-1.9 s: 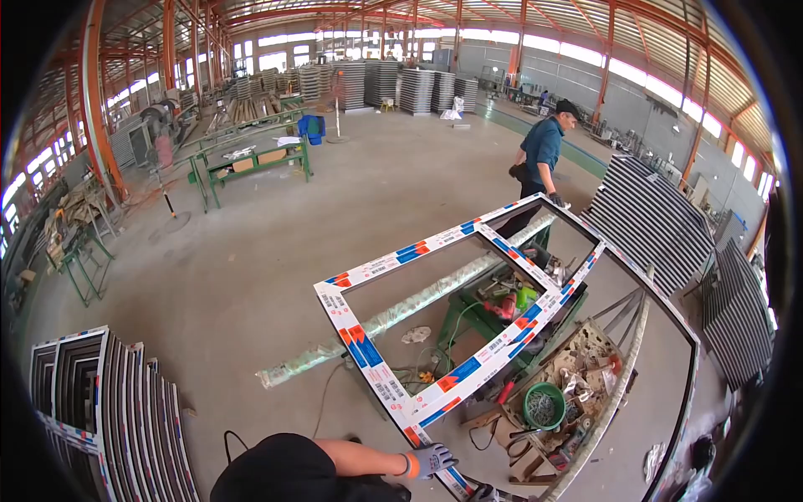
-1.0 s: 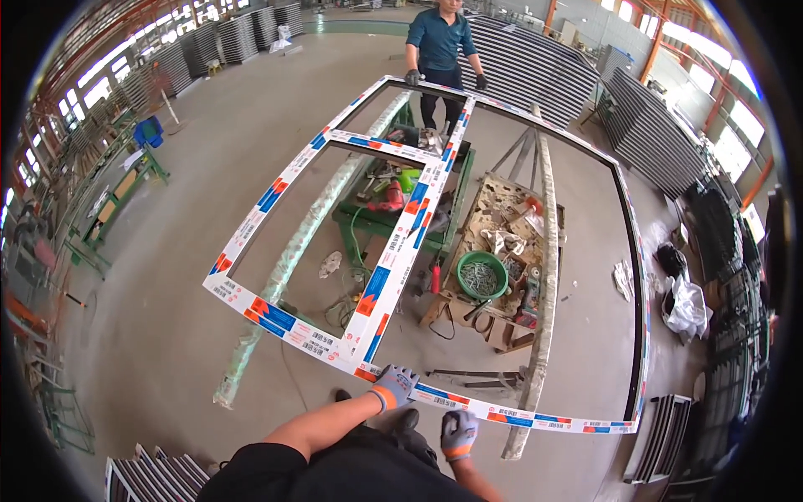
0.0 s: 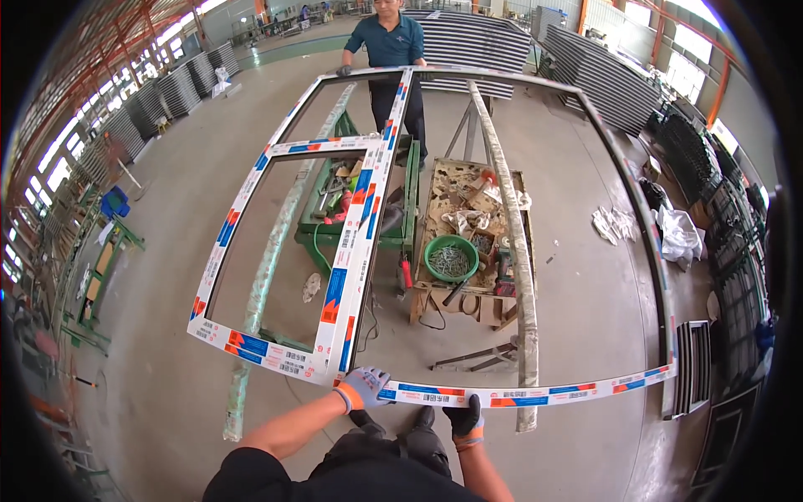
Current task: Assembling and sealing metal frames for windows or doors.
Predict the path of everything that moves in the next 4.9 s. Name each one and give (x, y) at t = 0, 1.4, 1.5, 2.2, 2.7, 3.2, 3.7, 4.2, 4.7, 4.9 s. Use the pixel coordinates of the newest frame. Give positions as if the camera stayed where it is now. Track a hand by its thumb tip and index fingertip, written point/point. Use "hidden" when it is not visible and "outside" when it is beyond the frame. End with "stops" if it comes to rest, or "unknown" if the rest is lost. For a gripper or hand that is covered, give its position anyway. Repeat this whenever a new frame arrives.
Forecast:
aluminium window frame with printed tape: (395, 207) (338, 151) (353, 179) (383, 231) (386, 243) (380, 251) (393, 251) (387, 240) stops
black corded electric drill: hidden hidden hidden hidden hidden hidden (371, 230) (373, 213) (352, 216) (351, 222)
left hand: (391, 400)/(384, 375) (98, 311)/(77, 273) (144, 335)/(164, 306) (282, 374)/(296, 371) (277, 375)/(295, 369) (270, 384)/(274, 386) (368, 249)/(364, 235) (367, 232)/(365, 233) (339, 235)/(341, 223) (328, 248)/(328, 235)
right hand: (476, 396)/(463, 388) (446, 402)/(466, 378) (451, 400)/(467, 379) (445, 409)/(455, 394) (435, 410)/(446, 399) (430, 412)/(443, 395) (426, 393)/(444, 382) (425, 391)/(436, 378) (424, 391)/(437, 379) (418, 389)/(436, 378)

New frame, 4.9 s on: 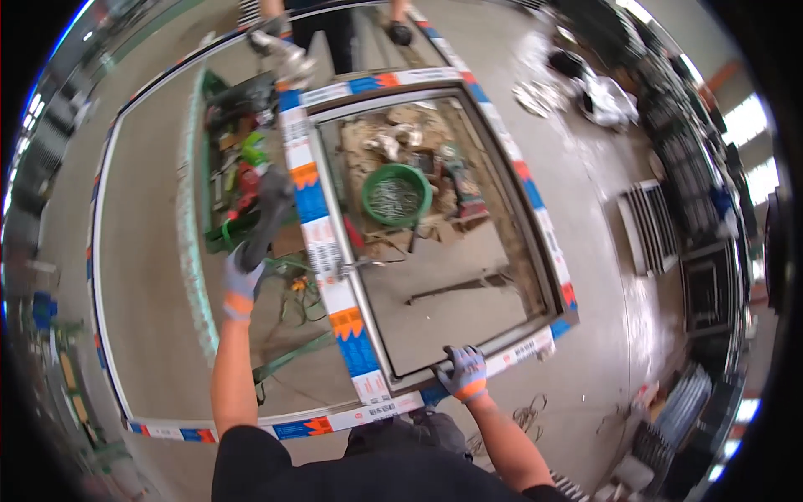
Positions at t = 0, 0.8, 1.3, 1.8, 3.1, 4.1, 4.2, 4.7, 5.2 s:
aluminium window frame with printed tape: (314, 213) (296, 232) (296, 232) (296, 232) (320, 267) (335, 270) (336, 270) (339, 273) (337, 279)
black corded electric drill: (267, 216) (622, 372) (683, 332) (648, 268) (599, 251) (588, 251) stops
left hand: (257, 263)/(249, 245) (552, 425)/(563, 407) (637, 366)/(642, 357) (630, 328)/(628, 310) (540, 223)/(541, 211) (548, 233)/(542, 230) stops
right hand: (434, 370)/(447, 350) (641, 418)/(620, 378) (686, 359)/(679, 329) (663, 280)/(641, 272) (614, 251)/(591, 265) (608, 258)/(585, 256) (607, 253)/(585, 259) stops

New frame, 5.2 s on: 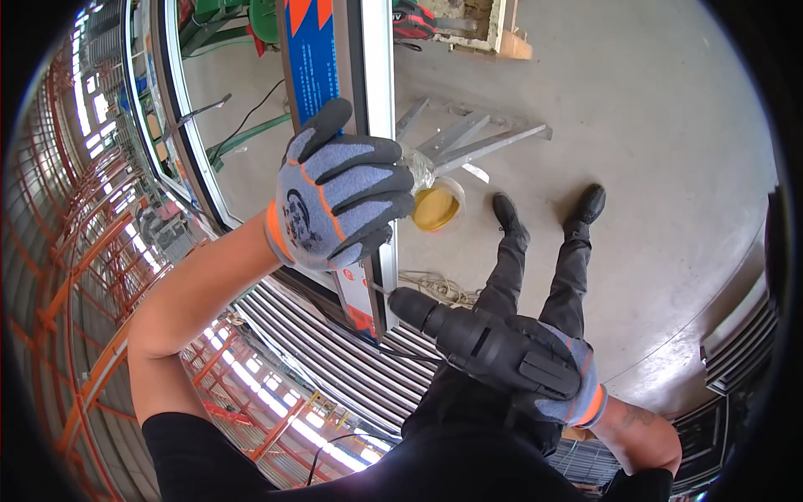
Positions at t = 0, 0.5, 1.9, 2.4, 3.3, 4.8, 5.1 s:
aluminium window frame with printed tape: (203, 110) (203, 110) (200, 114) (185, 71) (182, 22) (168, 42) (174, 39)
black corded electric drill: (487, 345) (482, 336) (470, 329) (538, 354) hidden hidden hidden
left hand: (387, 221)/(400, 202) (386, 213)/(397, 203) (388, 213)/(404, 180) (375, 196)/(408, 150) outside outside outside
right hand: (522, 406)/(520, 330) (514, 400)/(514, 319) (507, 386)/(495, 311) (557, 407)/(563, 345) unknown

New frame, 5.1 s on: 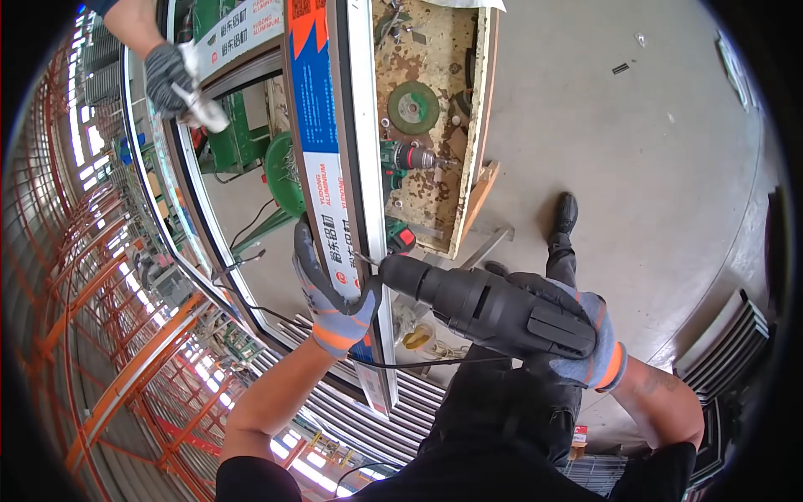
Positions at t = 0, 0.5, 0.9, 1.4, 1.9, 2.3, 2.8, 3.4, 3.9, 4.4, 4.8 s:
aluminium window frame with printed tape: (194, 176) (162, 138) (170, 121) (171, 129) (176, 135) (181, 145) (174, 141) (148, 157) (155, 150) (135, 187) (110, 289)
black corded electric drill: (489, 307) (488, 308) (487, 312) (488, 315) (486, 318) (482, 311) (477, 306) (475, 306) (478, 306) (468, 298) (472, 288)
left hand: (364, 269)/(308, 230) (373, 278)/(311, 228) (369, 281)/(309, 231) (372, 280)/(310, 231) (379, 272)/(306, 229) (372, 272)/(304, 229) (376, 269)/(318, 227) (380, 267)/(348, 221) (383, 253)/(352, 215) (380, 262)/(328, 217) (372, 270)/(293, 232)
right hand: (533, 367)/(522, 287) (532, 369)/(518, 297) (527, 375)/(519, 294) (528, 375)/(516, 297) (523, 374)/(512, 295) (517, 372)/(501, 294) (517, 363)/(501, 287) (520, 356)/(506, 287) (520, 355)/(504, 284) (522, 347)/(502, 278) (524, 348)/(508, 258)

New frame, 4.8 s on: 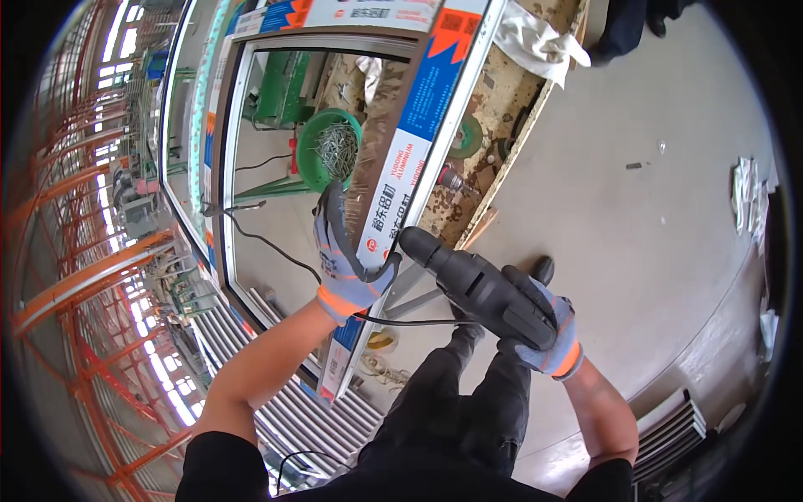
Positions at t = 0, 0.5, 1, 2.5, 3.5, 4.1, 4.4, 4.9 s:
aluminium window frame with printed tape: (216, 132) (166, 230) (173, 296) (130, 311) (214, 148) (208, 144) (198, 149) (196, 155)
black corded electric drill: (479, 289) (538, 387) (362, 448) (148, 317) (143, 184) (220, 92) stops
left hand: (391, 251)/(343, 191) (412, 239)/(352, 184) (329, 407)/(314, 387) (174, 321)/(169, 308) (168, 191)/(162, 179) (235, 98)/(230, 84) (239, 96)/(235, 77) (224, 143)/(220, 124)
right hand: (508, 349)/(514, 273) (555, 431)/(539, 379) (372, 463)/(384, 440) (184, 354)/(169, 339) (267, 303)/(271, 301) (258, 302)/(264, 301) stops

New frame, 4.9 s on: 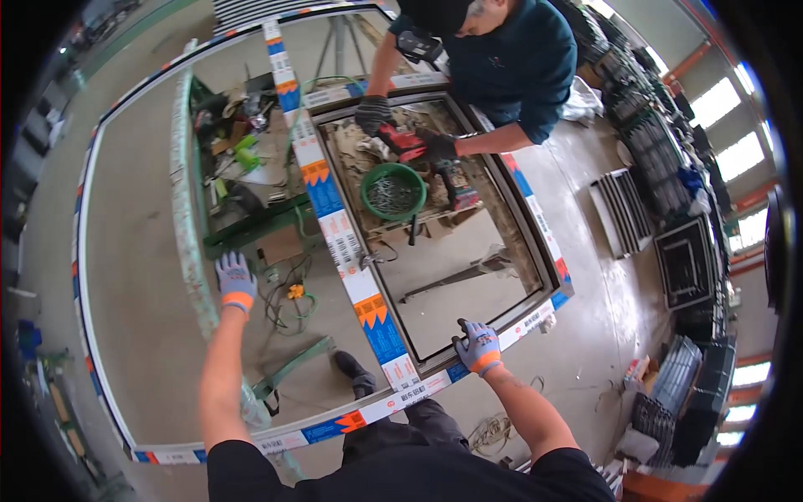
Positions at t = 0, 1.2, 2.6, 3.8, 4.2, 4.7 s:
aluminium window frame with printed tape: (324, 195) (336, 255) (346, 257) (334, 255) (292, 274) (262, 245)
left hand: (253, 276)/(239, 253) (352, 496)/(349, 497) (307, 410)/(298, 403) (335, 398)/(325, 394) (337, 410)/(329, 402) (253, 430)/(246, 425)
right hand: (455, 339)/(462, 322) (448, 332)/(448, 326) (454, 343)/(453, 333) (461, 332)/(459, 323) (365, 345)/(360, 334) (340, 246)/(350, 240)

